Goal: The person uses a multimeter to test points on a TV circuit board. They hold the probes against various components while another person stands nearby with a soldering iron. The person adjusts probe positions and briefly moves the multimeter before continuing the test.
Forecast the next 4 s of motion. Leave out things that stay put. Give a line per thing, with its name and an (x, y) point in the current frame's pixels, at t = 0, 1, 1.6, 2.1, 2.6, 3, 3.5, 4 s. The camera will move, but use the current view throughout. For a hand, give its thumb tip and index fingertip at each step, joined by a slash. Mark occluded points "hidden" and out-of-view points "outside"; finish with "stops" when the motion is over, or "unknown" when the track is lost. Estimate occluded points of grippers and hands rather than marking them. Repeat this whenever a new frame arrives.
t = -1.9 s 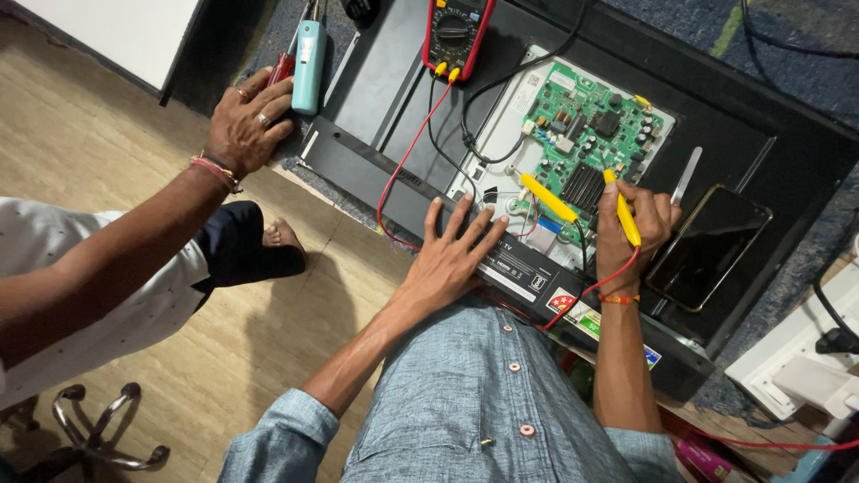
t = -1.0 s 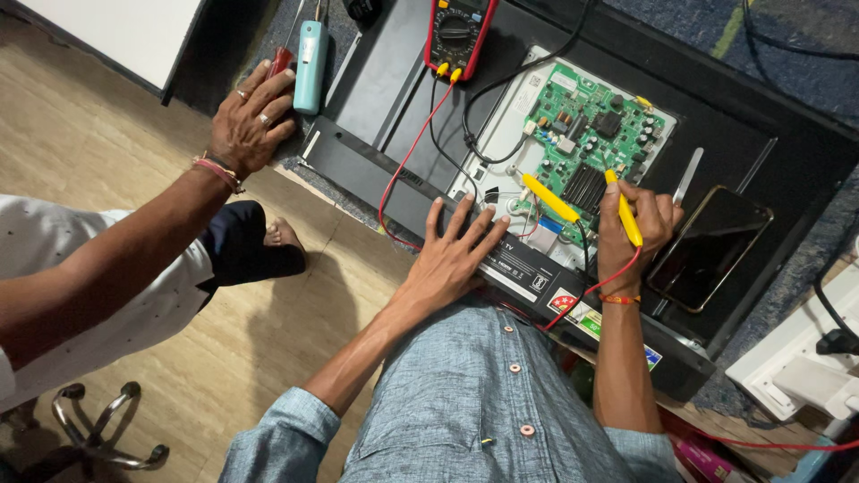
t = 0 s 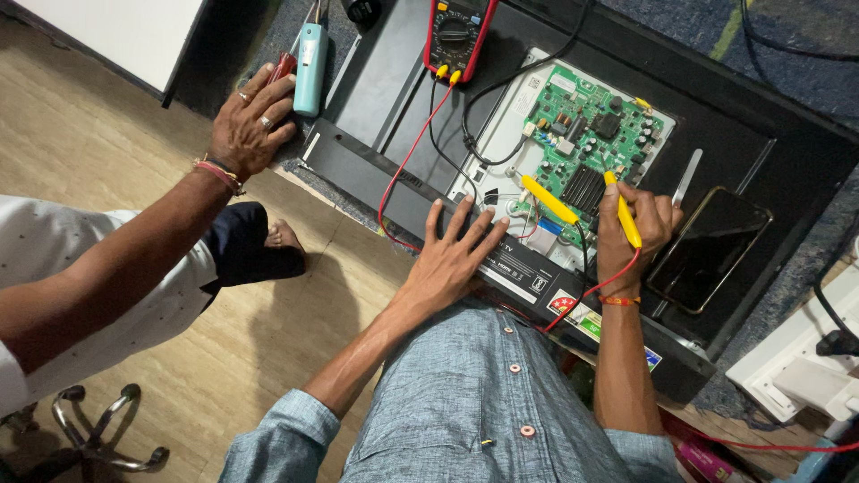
yellow multimeter probe with red lead: (624, 211) (626, 209) (640, 235) (645, 198) (638, 199) (639, 197) (672, 214) (615, 273)
right hand: (609, 188)/(617, 189) (610, 187)/(618, 188) (627, 210)/(641, 218) (639, 187)/(647, 179) (627, 189)/(636, 178) (630, 185)/(636, 175) (667, 211)/(677, 197) (599, 263)/(610, 255)

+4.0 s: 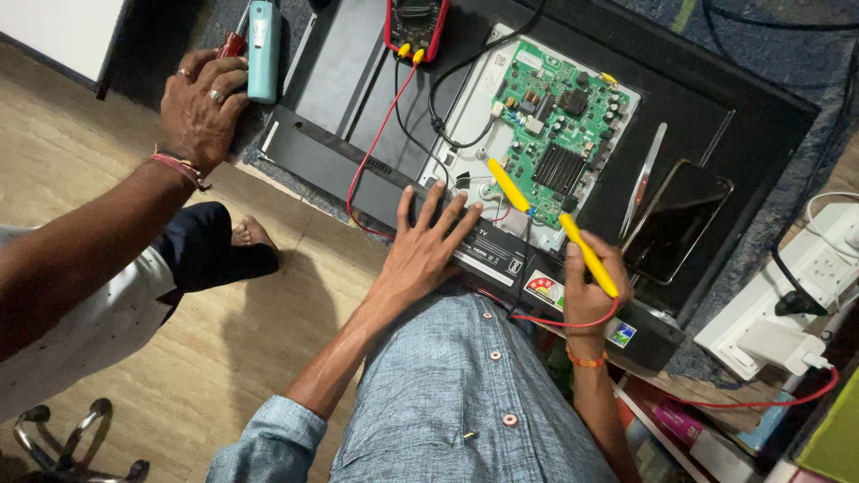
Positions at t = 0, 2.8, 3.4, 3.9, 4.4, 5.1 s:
yellow multimeter probe with red lead: (589, 255) hidden hidden hidden (574, 228) (572, 229)
left hand: (458, 269)/(479, 204) (489, 284)/(506, 222) (488, 277)/(506, 220) (486, 272)/(504, 218) (482, 265)/(501, 217) (482, 274)/(500, 217)

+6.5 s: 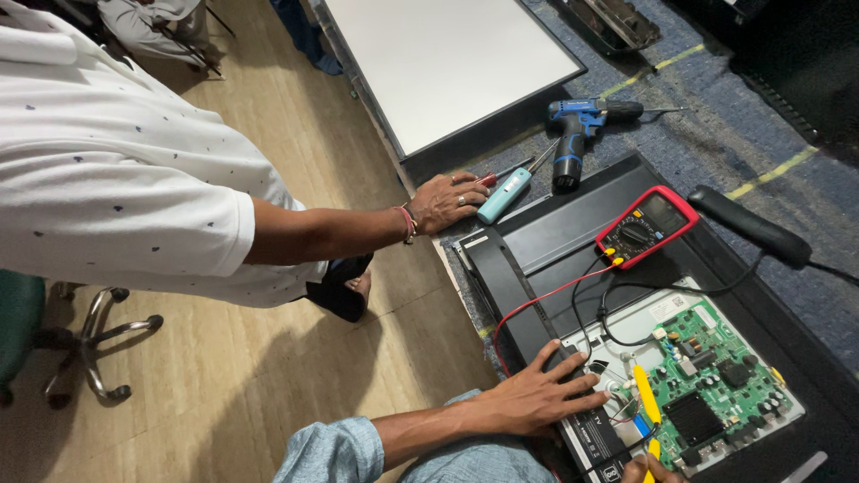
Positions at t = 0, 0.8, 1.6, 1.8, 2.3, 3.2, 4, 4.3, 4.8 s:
yellow multimeter probe with red lead: (652, 459) (642, 470) (626, 471) (613, 469) (609, 458) (611, 454) (638, 467) outside outside
left hand: (556, 432)/(608, 397) (552, 425)/(603, 395) (544, 416)/(593, 389) (536, 400)/(583, 384) (522, 407)/(580, 375) stops
right hand: (637, 434)/(648, 446) (634, 441)/(646, 457) (616, 451)/(625, 451) (604, 453)/(614, 448) (606, 440)/(614, 440) (609, 434)/(617, 437) (637, 448)/(650, 447) outside/(676, 475) (684, 458)/(671, 457)

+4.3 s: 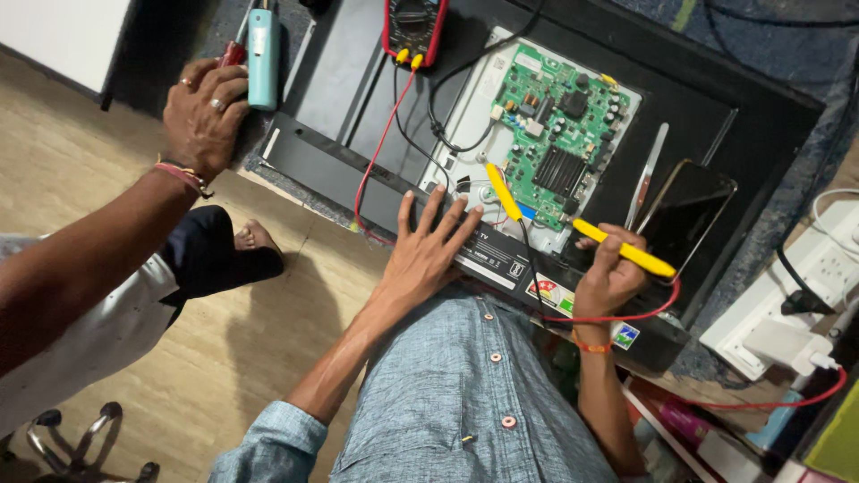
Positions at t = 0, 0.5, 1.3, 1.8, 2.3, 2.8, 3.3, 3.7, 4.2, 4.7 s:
yellow multimeter probe with red lead: (624, 248) (617, 230) (623, 213) stops
right hand: (613, 234)/(605, 230) (604, 212)/(595, 217) (605, 201)/(597, 206) stops

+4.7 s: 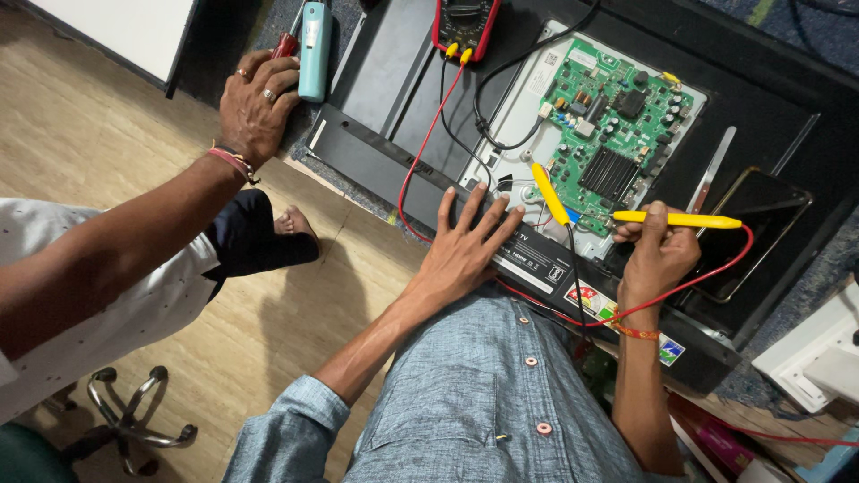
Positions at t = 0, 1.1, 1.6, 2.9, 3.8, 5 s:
yellow multimeter probe with red lead: (676, 219) (674, 221) (674, 220) (672, 221) (672, 220) (667, 287)
left hand: (489, 271)/(522, 208) (492, 269)/(520, 208) (498, 268)/(522, 206) (494, 263)/(520, 206) (494, 272)/(521, 206) (481, 333)/(490, 280)
right hand: (657, 205)/(645, 209) (654, 206)/(644, 210) (656, 204)/(645, 211) (654, 205)/(644, 209) (657, 204)/(642, 210) (648, 277)/(660, 260)

